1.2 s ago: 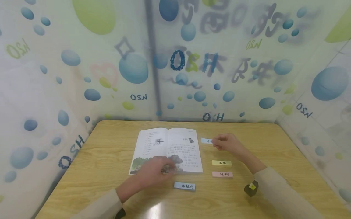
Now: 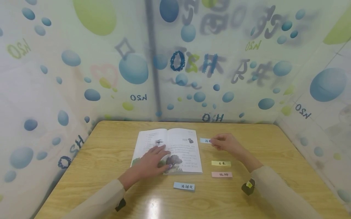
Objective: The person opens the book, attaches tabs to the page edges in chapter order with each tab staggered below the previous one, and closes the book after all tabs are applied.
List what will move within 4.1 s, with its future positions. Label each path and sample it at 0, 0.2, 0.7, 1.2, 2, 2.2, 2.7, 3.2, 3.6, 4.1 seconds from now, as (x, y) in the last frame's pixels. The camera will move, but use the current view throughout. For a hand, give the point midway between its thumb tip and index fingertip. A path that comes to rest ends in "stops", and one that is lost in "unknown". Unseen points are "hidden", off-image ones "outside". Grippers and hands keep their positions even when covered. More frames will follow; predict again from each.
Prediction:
single blue sticky tab: (208, 141) (207, 141) (204, 140) (203, 141) (203, 143) stops

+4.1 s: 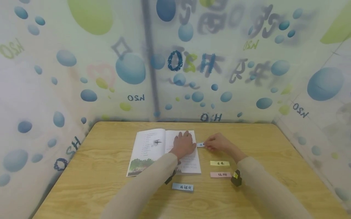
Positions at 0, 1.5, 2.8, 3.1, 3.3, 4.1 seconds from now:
left hand: (190, 140) (185, 151) (170, 161) (167, 162) (166, 163) (167, 165)
right hand: (202, 145) (206, 144) (185, 159) (184, 166) unknown

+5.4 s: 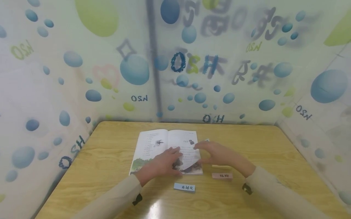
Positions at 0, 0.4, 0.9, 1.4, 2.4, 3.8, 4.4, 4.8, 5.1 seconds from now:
single blue sticky tab: (203, 141) (203, 141) (201, 137) (175, 121) hidden (132, 146) stops
left hand: (179, 165) (179, 164) (175, 158) (164, 148) (143, 147) (168, 158) (182, 164) (181, 164) (177, 162)
right hand: (193, 156) (199, 159) (199, 155) (191, 166) (188, 168) (189, 166) (189, 165) (191, 161) (197, 156)

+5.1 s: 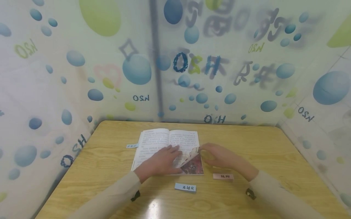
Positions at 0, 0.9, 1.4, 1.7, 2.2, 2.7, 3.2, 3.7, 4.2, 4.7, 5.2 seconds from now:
left hand: (179, 162) (154, 150) (141, 144) (141, 144) (162, 153) (165, 156) (160, 156) (162, 155) (176, 160) stops
right hand: (198, 156) (199, 153) (196, 156) (195, 157) (188, 168) (189, 168) (189, 169) (189, 168) (190, 166) (190, 165) (196, 157)

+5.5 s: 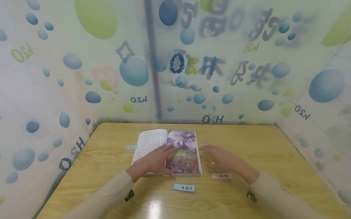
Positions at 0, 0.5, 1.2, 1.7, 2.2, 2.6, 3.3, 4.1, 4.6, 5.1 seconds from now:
left hand: (173, 161) (168, 156) (152, 141) (141, 149) (140, 153) (140, 155) (167, 155) (167, 157) (183, 163) (184, 163)
right hand: (199, 158) (198, 160) (193, 162) (191, 163) (188, 165) (187, 167) (188, 168) (189, 168) (187, 164) (190, 164)

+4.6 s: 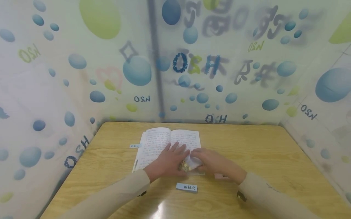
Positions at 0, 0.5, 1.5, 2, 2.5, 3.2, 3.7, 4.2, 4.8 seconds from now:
left hand: (185, 163) (186, 163) (173, 154) (162, 147) (149, 146) (159, 151) (167, 151) stops
right hand: (190, 164) (193, 164) (196, 157) (193, 159) (193, 160) (186, 165) (186, 168) (186, 168) (191, 167)

